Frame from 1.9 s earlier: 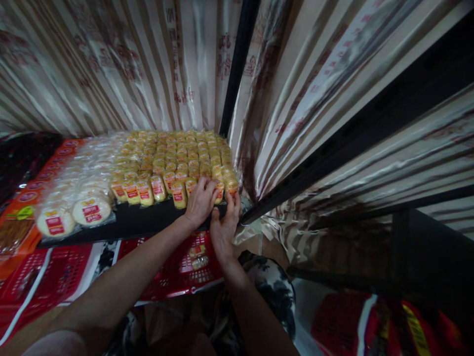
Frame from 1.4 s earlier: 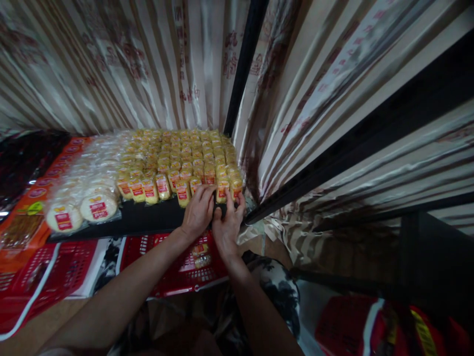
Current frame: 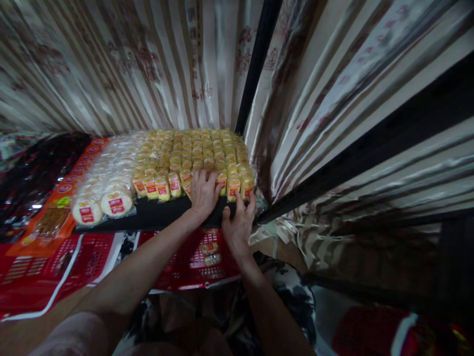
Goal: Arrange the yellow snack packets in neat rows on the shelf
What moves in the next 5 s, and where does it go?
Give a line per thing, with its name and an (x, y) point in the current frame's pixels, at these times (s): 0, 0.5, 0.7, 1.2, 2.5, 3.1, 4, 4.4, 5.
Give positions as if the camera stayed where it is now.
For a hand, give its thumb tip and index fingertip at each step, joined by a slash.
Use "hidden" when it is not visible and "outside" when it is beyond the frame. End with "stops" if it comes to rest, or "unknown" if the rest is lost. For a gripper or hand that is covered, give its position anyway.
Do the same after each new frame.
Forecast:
yellow snack packet with red label: (190, 188) (189, 188) (187, 187) (193, 192) (197, 176) stops
left hand: (219, 183)/(219, 173) (221, 184)/(219, 172) (219, 185)/(216, 168) (195, 201)/(185, 190) (210, 189)/(204, 179) (206, 189)/(208, 187) (216, 194)/(219, 188) (215, 201)/(221, 195) (188, 236)/(196, 234)
right hand: (228, 208)/(235, 192) (228, 208)/(234, 192) (228, 208)/(234, 192) (227, 208)/(234, 193) (229, 209)/(233, 194) (228, 209)/(233, 194) (231, 208)/(235, 194) (234, 209)/(236, 195) (210, 216)/(206, 209)

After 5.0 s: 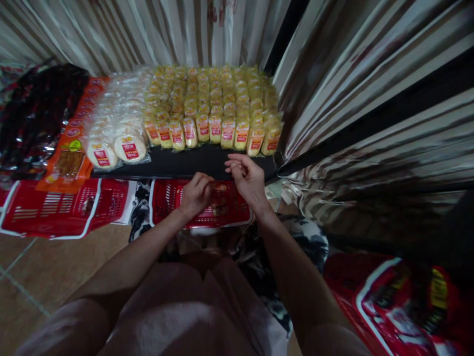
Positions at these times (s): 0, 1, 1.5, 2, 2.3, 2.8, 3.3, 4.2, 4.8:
yellow snack packet with red label: (220, 210) hidden hidden hidden hidden hidden (216, 207) (207, 189) (196, 169)
left hand: (206, 185)/(213, 184) (175, 153)/(179, 138) (176, 155)/(182, 143) (201, 208)/(207, 207) (214, 211)/(219, 210) (210, 200)/(211, 200) (220, 202)/(217, 199) (201, 196)/(193, 196) (187, 179)/(181, 177)
right hand: (232, 165)/(227, 159) (203, 157)/(196, 151) (209, 160)/(203, 155) (219, 204)/(214, 200) (217, 198)/(213, 192) (222, 196)/(218, 191) (223, 197)/(218, 194) (216, 186)/(213, 188) (208, 162)/(207, 160)

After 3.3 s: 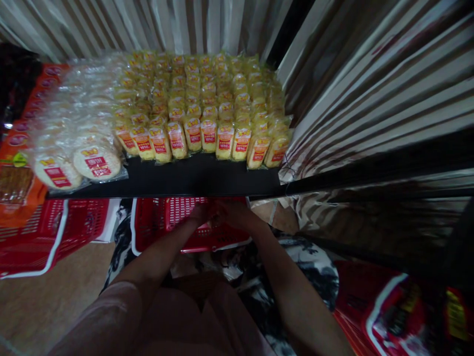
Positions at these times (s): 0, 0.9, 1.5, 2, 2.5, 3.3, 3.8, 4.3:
yellow snack packet with red label: (211, 220) (200, 214) (186, 194) (182, 187) (195, 143) (209, 142) stops
left hand: (215, 212)/(212, 208) (193, 229)/(182, 225) (172, 215)/(165, 207) (162, 189)/(154, 170) (193, 147)/(195, 130) (208, 136)/(211, 123) (206, 154)/(205, 151) (216, 176)/(217, 175)
right hand: (219, 212)/(213, 207) (211, 215)/(208, 211) (201, 188)/(199, 179) (197, 193)/(193, 183) (222, 167)/(217, 156) (228, 165)/(222, 150) (228, 165)/(221, 151) (221, 177)/(211, 177)

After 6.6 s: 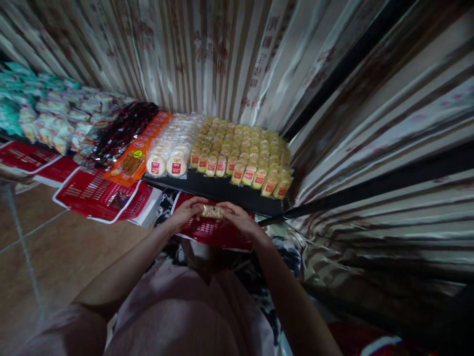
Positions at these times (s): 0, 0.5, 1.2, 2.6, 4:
yellow snack packet with red label: (212, 212) (210, 204) (210, 195) (230, 169) (231, 172)
left hand: (207, 208)/(207, 203) (203, 211)/(205, 201) (203, 192)/(204, 199) (228, 171)/(235, 162) (226, 179)/(228, 176)
right hand: (220, 211)/(216, 208) (217, 199)/(215, 198) (218, 192)/(218, 193) (245, 190)/(238, 175) (245, 190)/(238, 175)

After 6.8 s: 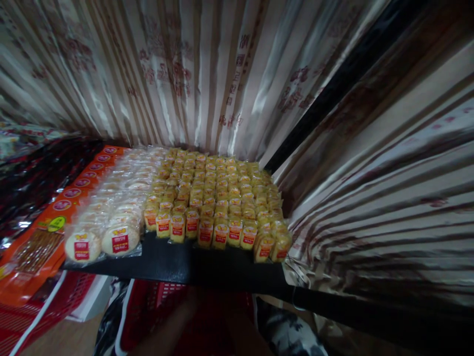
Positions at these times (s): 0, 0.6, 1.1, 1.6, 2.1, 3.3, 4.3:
yellow snack packet with red label: hidden hidden (184, 320) (175, 332) (174, 293) (136, 233) (146, 222)

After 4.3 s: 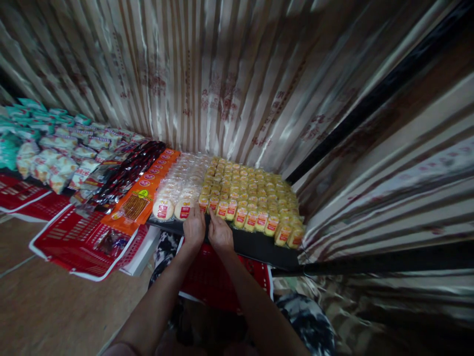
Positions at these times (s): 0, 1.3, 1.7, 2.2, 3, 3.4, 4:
left hand: (201, 212)/(197, 204) (202, 220)/(205, 207) (205, 221)/(210, 212) (219, 218)/(209, 201) stops
right hand: (213, 223)/(210, 209) (212, 223)/(209, 210) (220, 225)/(213, 214) (219, 191)/(218, 182) (209, 178)/(211, 171) (207, 178)/(211, 171) (208, 174)/(214, 166)

